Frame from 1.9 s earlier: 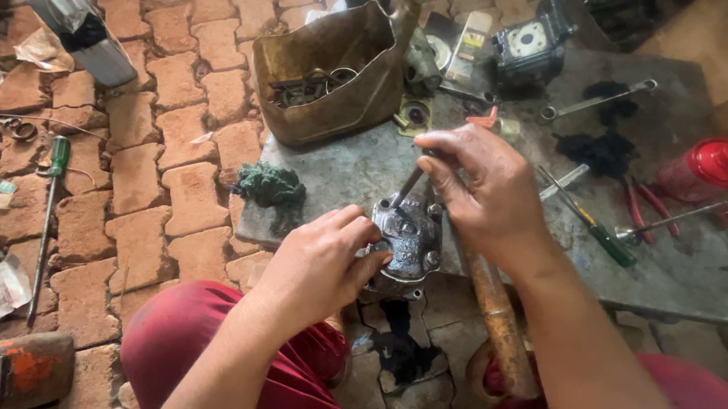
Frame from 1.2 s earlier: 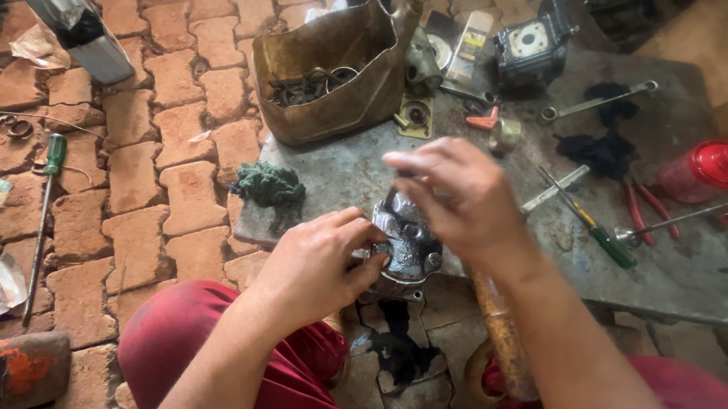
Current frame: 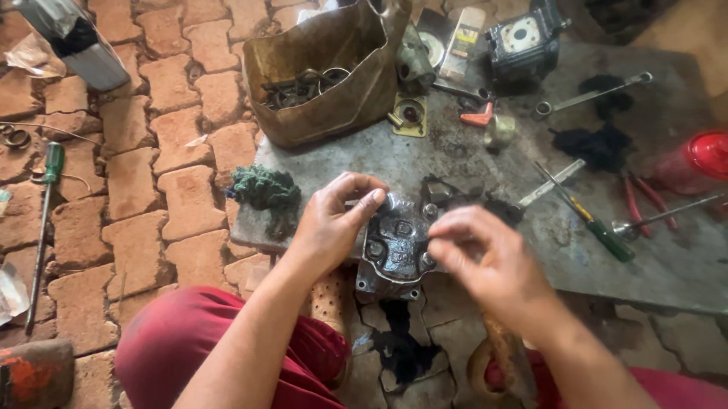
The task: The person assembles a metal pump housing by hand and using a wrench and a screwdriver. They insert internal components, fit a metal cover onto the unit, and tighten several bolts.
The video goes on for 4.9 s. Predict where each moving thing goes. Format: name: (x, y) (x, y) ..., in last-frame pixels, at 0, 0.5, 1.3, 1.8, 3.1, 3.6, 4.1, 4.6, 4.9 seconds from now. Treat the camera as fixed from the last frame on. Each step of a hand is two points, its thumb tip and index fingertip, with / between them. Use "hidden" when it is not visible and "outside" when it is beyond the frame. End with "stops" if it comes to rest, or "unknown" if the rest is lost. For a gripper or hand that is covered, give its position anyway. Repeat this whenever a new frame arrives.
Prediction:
left hand: (384, 196)/(383, 191) (386, 211)/(381, 191) (400, 210)/(393, 188) (394, 210)/(387, 198) (395, 205)/(383, 192) (386, 208)/(383, 200) (390, 208)/(386, 198) (391, 209)/(387, 202) (389, 215)/(389, 191)
right hand: (434, 250)/(434, 238) (424, 272)/(429, 257) stops

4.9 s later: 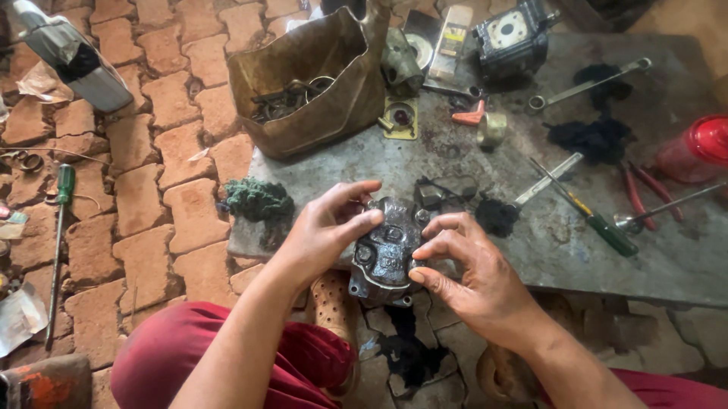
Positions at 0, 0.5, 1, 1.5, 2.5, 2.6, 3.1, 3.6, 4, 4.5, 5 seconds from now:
dark metal pump housing: (387, 250) (389, 251) (383, 250) (376, 249) (379, 253) (377, 251) (384, 246) (387, 244) (385, 246) (382, 238) (366, 267)
large silver ring wrench: (546, 180) (546, 180) (546, 180) (546, 180) (540, 191) (541, 174) (500, 215) (460, 202) (448, 234) (310, 324) (224, 193)
long steel bolt: (374, 206) (376, 204) (376, 206) (362, 206) (367, 210) (366, 208) (376, 201) (378, 194) (378, 196) (349, 200) (369, 198)
long steel bolt: (415, 265) (416, 264) (414, 268) (401, 265) stops
left hand: (377, 218)/(377, 192) (376, 210)/(385, 198) (375, 212)/(377, 204) (365, 212)/(363, 206) (362, 217)/(370, 205) (363, 215)/(374, 201) (372, 206)/(379, 192) (375, 193)/(373, 188) (371, 189)/(373, 188) (340, 231)/(351, 192) (409, 273)/(346, 220)
right hand: (414, 279)/(420, 260) (415, 278)/(421, 259) (410, 279)/(417, 264) (528, 198)/(543, 180) (544, 201)/(539, 177) (543, 177)/(542, 155) (487, 219)/(459, 183) (449, 207)/(403, 182) (475, 247)/(447, 196) (360, 406)/(345, 373) (219, 189)/(233, 179)

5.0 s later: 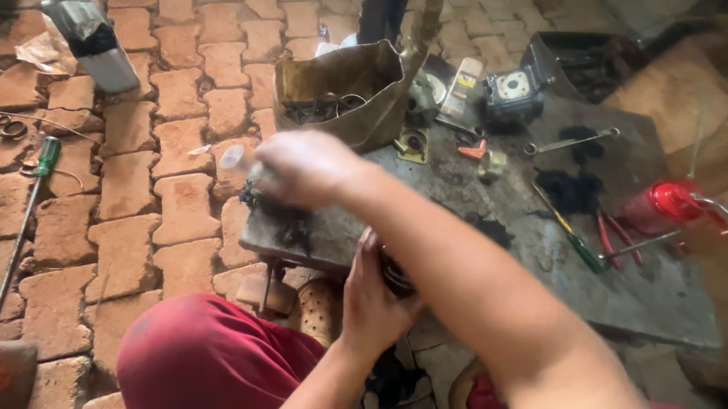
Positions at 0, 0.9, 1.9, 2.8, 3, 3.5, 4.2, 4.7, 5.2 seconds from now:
dark metal pump housing: (396, 273) (407, 254) (399, 244) (408, 258) (408, 259) (406, 253) stops
large silver ring wrench: (284, 182) (473, 224) (368, 131) (480, 186) (481, 195) (495, 193) (503, 220) (509, 210) (510, 231)
long steel bolt: (403, 210) (403, 214) (404, 205) (431, 228) (433, 230) (430, 224) (435, 221) stops
long steel bolt: (437, 272) (427, 274) (417, 266) (402, 275) (399, 277) (397, 269) stops
long steel bolt: hidden (384, 253) (374, 237) (390, 227) (388, 226) stops
left hand: (434, 283)/(383, 227) (433, 287)/(381, 223) (424, 279)/(369, 212) (419, 295)/(388, 216) (412, 299)/(393, 219) (418, 291)/(383, 213) (418, 293)/(387, 211) (419, 292)/(386, 213) (423, 284)/(384, 214)
right hand: (261, 180)/(272, 173) (516, 218)/(500, 219) (327, 99)/(336, 102) (500, 153)/(488, 159) (494, 166)/(492, 166) (503, 172)/(510, 175) (509, 222)/(516, 229) (468, 214)/(467, 213) (464, 218)/(465, 219)

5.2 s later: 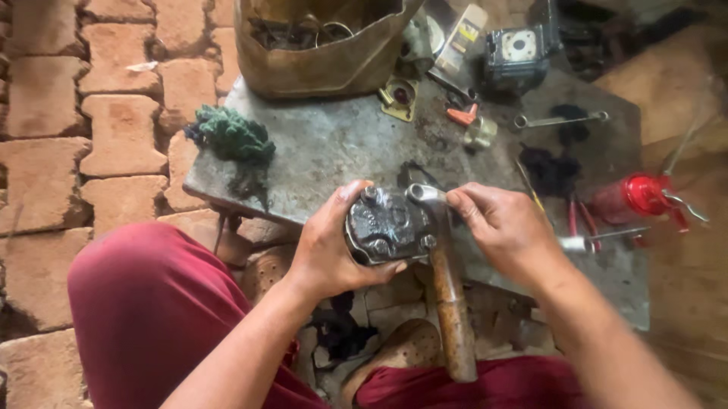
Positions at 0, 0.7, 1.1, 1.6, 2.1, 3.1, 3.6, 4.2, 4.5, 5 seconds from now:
dark metal pump housing: (389, 225) (397, 223) (399, 224) (404, 226) (404, 222) (402, 222) (409, 213) (403, 223) (407, 223) (401, 225)
large silver ring wrench: (498, 218) (500, 204) (507, 212) (507, 226) (528, 240) (450, 308) (246, 283) (492, 225) (468, 313) (476, 310)
long steel bolt: (416, 192) (429, 191) (429, 196) (431, 194) (423, 192) (413, 190) (413, 191) (414, 192) (418, 192) (410, 193)
long steel bolt: (380, 247) (390, 245) (389, 247) (394, 246) (397, 244) (403, 240) (410, 244) (416, 248) (417, 245) (402, 250)
long steel bolt: (370, 193) (380, 191) (382, 192) (385, 193) (380, 193) hidden hidden hidden hidden hidden
left hand: (398, 264)/(368, 182) (403, 268)/(379, 183) (406, 267)/(379, 178) (410, 265)/(381, 182) (410, 262)/(377, 183) (408, 261)/(371, 183) (346, 216)/(367, 182) (413, 264)/(372, 183) stops
right hand: (453, 199)/(452, 200) (462, 189)/(466, 200) (458, 206)/(476, 206) (454, 206)/(476, 213) (477, 214)/(491, 231) (456, 360)/(437, 307) (288, 291)/(288, 284) (501, 204)/(518, 210) (489, 352)/(497, 314) (464, 318)/(458, 258)

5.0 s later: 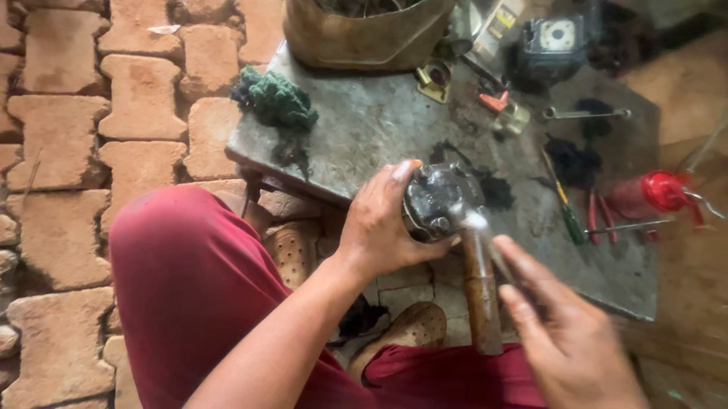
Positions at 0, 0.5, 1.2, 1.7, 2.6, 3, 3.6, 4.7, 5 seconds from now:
large silver ring wrench: (518, 284) (528, 232) (499, 292) (402, 315) (441, 253) (664, 289) (492, 243) (518, 245) (514, 241)
long steel bolt: (455, 169) (458, 168) (466, 168) (466, 176) (482, 175) (481, 183) (482, 177) hidden hidden
long steel bolt: hidden hidden hidden hidden hidden (439, 171) (455, 145) (444, 175) (445, 174)
left hand: (446, 239)/(413, 158) (446, 238)/(417, 159) (447, 240)/(423, 158) (449, 243)/(424, 164) (457, 246)/(437, 156) (451, 251)/(441, 159) (450, 247)/(423, 129) (454, 243)/(444, 161) (453, 248)/(444, 156)
right hand: (504, 292)/(503, 235) (525, 248)/(488, 213) (561, 351)/(517, 306) (315, 403)/(311, 392) (269, 312)/(340, 302) (626, 291)/(650, 296) (481, 347)/(518, 285) (582, 319)/(560, 292) (562, 312)/(559, 289)

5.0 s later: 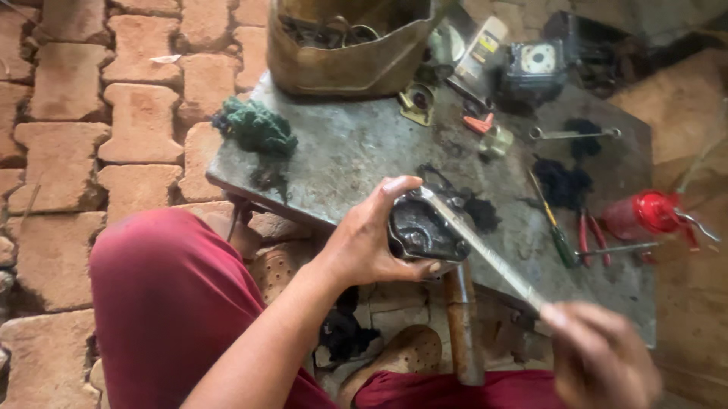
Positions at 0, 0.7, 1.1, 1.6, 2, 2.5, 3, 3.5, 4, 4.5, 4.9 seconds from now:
dark metal pump housing: (429, 227) (428, 236) (439, 234) (435, 231) (447, 221) (434, 241) (436, 232) (433, 247) (433, 238) (433, 244) (435, 247)
large silver ring wrench: (494, 259) (370, 127) (449, 128) (469, 289) (318, 157) (490, 227) (327, 195) (505, 256) (312, 191) (491, 239) (502, 272)
long steel bolt: hidden hidden (466, 207) (461, 204) (460, 205) (459, 206) (458, 206) (454, 209) (451, 212) hidden hidden
long steel bolt: (424, 193) (418, 202) (426, 213) (427, 205) (423, 209) (420, 213) (419, 199) (425, 219) (411, 211) (415, 218) (428, 219)
left hand: (433, 267)/(418, 178) (432, 280)/(407, 187) (432, 280)/(422, 189) (432, 272)/(420, 189) (442, 287)/(409, 188) (432, 278)/(427, 195) (433, 285)/(413, 190) (431, 282)/(421, 196) (434, 285)/(392, 185) (430, 285)/(403, 188) (430, 283)/(424, 206)
right hand: (543, 330)/(536, 307) (321, 92)/(312, 36) (447, 93)/(476, 49) (491, 337)/(497, 330) (242, 136)/(238, 118) (566, 212)/(562, 211) (239, 183)/(249, 167) (591, 267)/(579, 265) (233, 209)/(227, 162) (576, 248)/(570, 239) (566, 307)/(553, 290)

